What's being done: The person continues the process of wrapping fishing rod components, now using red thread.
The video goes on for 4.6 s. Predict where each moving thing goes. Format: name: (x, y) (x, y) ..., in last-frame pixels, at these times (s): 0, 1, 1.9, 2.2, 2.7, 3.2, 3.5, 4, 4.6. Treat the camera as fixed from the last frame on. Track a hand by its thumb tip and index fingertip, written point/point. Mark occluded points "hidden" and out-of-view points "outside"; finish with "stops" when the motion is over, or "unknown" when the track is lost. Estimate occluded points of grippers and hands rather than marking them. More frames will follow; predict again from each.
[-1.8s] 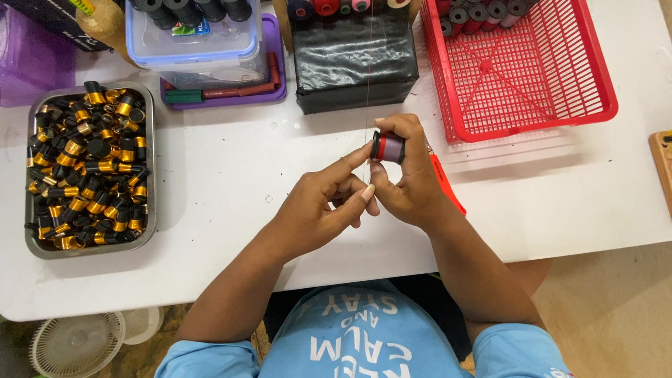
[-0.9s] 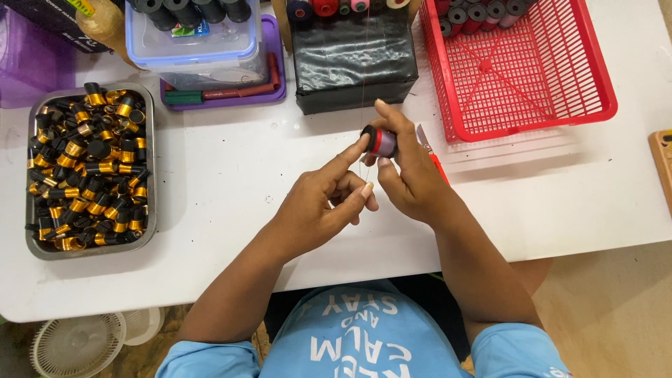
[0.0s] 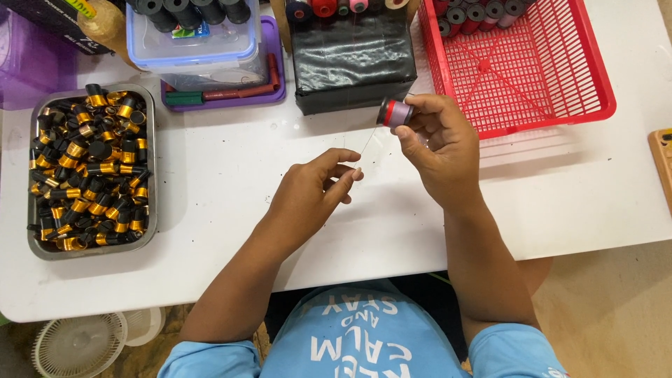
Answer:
black rod cap with red and lilac thread bands: (395, 112) (368, 186) (379, 133) (385, 126) (392, 124) (387, 140) (381, 152) (362, 217) (367, 137)
red thread strand: (364, 147) (338, 166) (348, 154) (355, 153) (362, 153) (360, 157) (355, 166) (332, 183) (334, 144)
left hand: (355, 176)/(359, 160) (322, 151)/(323, 119) (331, 179)/(334, 182) (339, 181)/(341, 183) (344, 179)/(346, 165) (340, 176)/(345, 144) (338, 172)/(341, 139) (309, 139)/(303, 107) (317, 165)/(317, 167)
right hand: (402, 129)/(410, 103) (380, 193)/(373, 167) (384, 147)/(390, 123) (388, 142)/(398, 116) (402, 141)/(408, 116) (400, 149)/(400, 128) (396, 162)/(392, 139) (373, 218)/(361, 199) (372, 155)/(377, 130)

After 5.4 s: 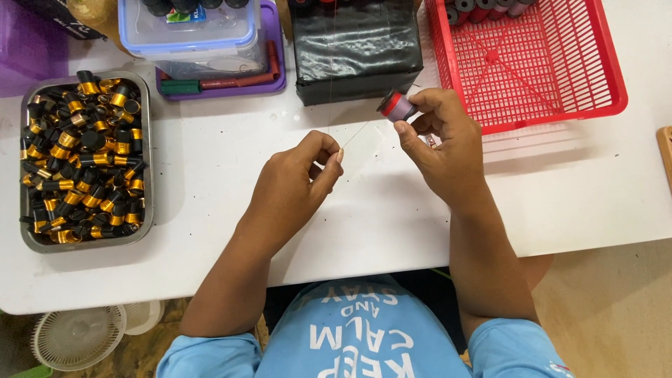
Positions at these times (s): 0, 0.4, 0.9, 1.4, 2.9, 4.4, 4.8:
black rod cap with red and lilac thread bands: (397, 106) (396, 107) (391, 113) (389, 127) (396, 111) (379, 167) (360, 192)
red thread strand: (359, 130) (360, 128) (360, 133) (359, 143) (359, 130) (348, 160) (329, 157)
left hand: (339, 157)/(339, 159) (343, 155)/(342, 155) (343, 156)/(344, 150) (341, 153)/(343, 134) (337, 156)/(339, 154) (333, 149)/(339, 122) (307, 121)/(301, 100)
right hand: (399, 122)/(413, 102) (399, 121)/(412, 101) (401, 128)/(409, 106) (402, 142)/(405, 117) (397, 129)/(413, 107) (395, 178)/(387, 150) (372, 202)/(362, 180)

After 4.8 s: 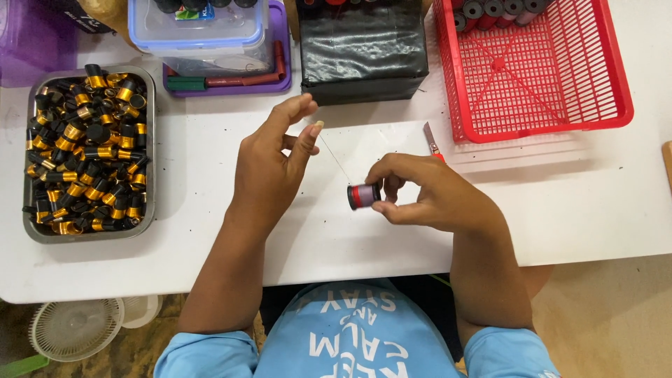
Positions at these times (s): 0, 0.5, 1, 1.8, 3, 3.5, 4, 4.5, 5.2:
black rod cap with red and lilac thread bands: (364, 195) (393, 127) (406, 116) (396, 143) (386, 132) (399, 118) (404, 115) (402, 130) (383, 214)
red thread strand: (335, 160) (357, 140) (367, 138) (362, 154) (354, 139) (366, 142) (370, 141) (372, 148) (348, 179)
left hand: (314, 123)/(309, 101) (331, 162)/(332, 165) (343, 165)/(342, 165) (338, 158)/(347, 133) (332, 160)/(333, 160) (349, 169)/(349, 167) (352, 171)/(352, 147) (348, 168)/(354, 136) (329, 150)/(329, 118)
right hand: (376, 206)/(367, 183) (396, 147)/(407, 124) (408, 136)/(426, 113) (408, 158)/(411, 132) (390, 152)/(397, 126) (404, 135)/(410, 116) (405, 134)/(421, 108) (412, 139)/(413, 117) (399, 216)/(384, 188)

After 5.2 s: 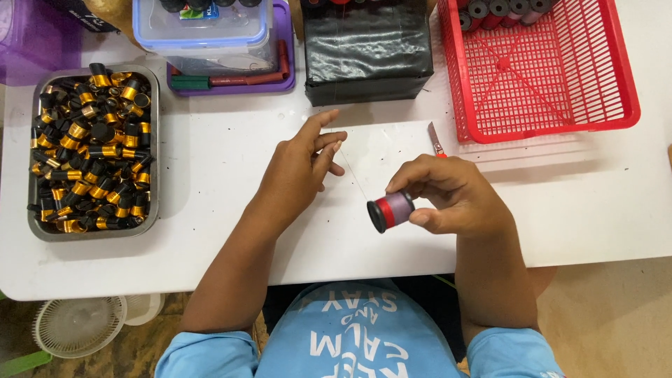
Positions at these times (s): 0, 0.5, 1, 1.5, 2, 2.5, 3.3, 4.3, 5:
black rod cap with red and lilac thread bands: (391, 211) (371, 163) (397, 124) (413, 110) (406, 120) (406, 122) (407, 122) (364, 192) (417, 115)
red thread strand: (355, 176) (342, 144) (359, 137) (368, 137) (370, 142) (369, 140) (369, 140) (331, 159) (370, 138)
left hand: (336, 147)/(336, 116) (313, 135)/(316, 136) (335, 164)/(338, 166) (348, 164)/(347, 164) (346, 162)/(350, 153) (342, 161)/(348, 142) (342, 162)/(347, 139) (304, 133)/(303, 122) (339, 165)/(341, 165)
right hand: (407, 214)/(391, 185) (381, 179)/(375, 152) (399, 144)/(412, 119) (414, 130)/(432, 108) (416, 139)/(428, 114) (415, 140)/(427, 115) (419, 140)/(427, 114) (376, 204)/(370, 183) (417, 134)/(435, 113)

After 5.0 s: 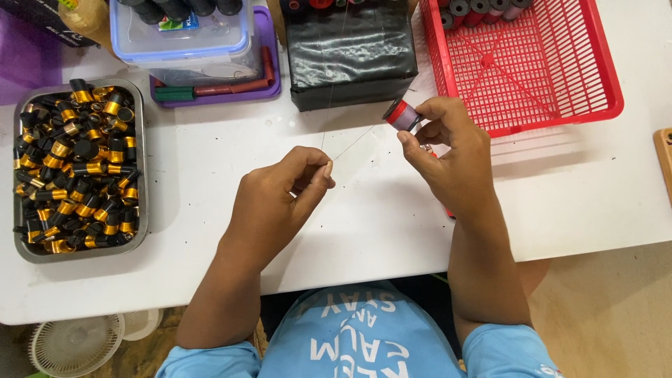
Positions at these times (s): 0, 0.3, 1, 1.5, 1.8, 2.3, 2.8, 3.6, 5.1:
black rod cap with red and lilac thread bands: (402, 116) (407, 114) (392, 143) (364, 235) (358, 172) (383, 130) (396, 121) (386, 155) (385, 138)
red thread strand: (356, 141) (358, 142) (357, 158) (335, 195) (327, 155) (347, 146) (359, 147) (353, 166) (364, 169)
left hand: (327, 169)/(328, 169) (331, 169)/(332, 169) (333, 169)/(336, 164) (313, 149)/(319, 131) (306, 154)/(308, 148) (325, 169)/(326, 169) (334, 171)/(337, 170) (333, 171)/(339, 140) (357, 188)/(360, 149)
right hand: (403, 133)/(420, 113) (408, 134)/(425, 111) (405, 159)/(406, 133) (380, 237)/(367, 216) (368, 190)/(364, 163) (386, 148)/(399, 124) (399, 138)/(416, 116) (401, 169)/(399, 144) (392, 154)/(401, 131)

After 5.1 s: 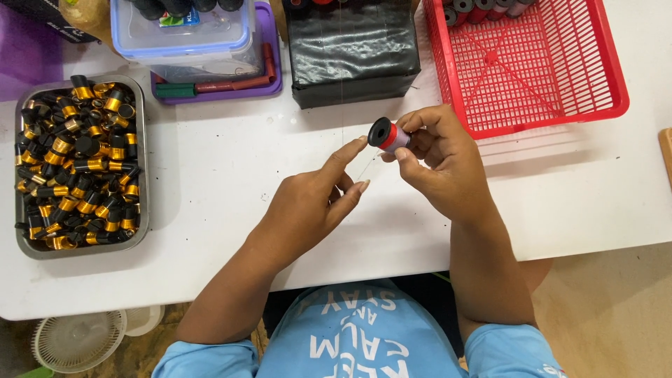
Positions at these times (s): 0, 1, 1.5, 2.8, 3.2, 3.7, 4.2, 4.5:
black rod cap with red and lilac thread bands: (388, 135) (383, 136) (383, 136) (403, 123) (393, 141) (358, 177) (381, 128) (379, 129)
red thread strand: (368, 167) (364, 170) (365, 170) (372, 149) (367, 159) (334, 155) (354, 145) (354, 145)
left hand: (361, 186)/(363, 147) (367, 190)/(369, 140) (369, 191)/(368, 139) (357, 175)/(358, 137) (352, 169)/(356, 139) (314, 145)/(317, 137) (339, 168)/(341, 161) (343, 164)/(349, 150)
right hand: (396, 151)/(405, 128) (402, 138)/(381, 132) (404, 139)/(379, 132) (415, 129)/(407, 106) (412, 145)/(399, 124) (366, 187)/(359, 163) (386, 148)/(398, 121) (385, 151)/(398, 123)

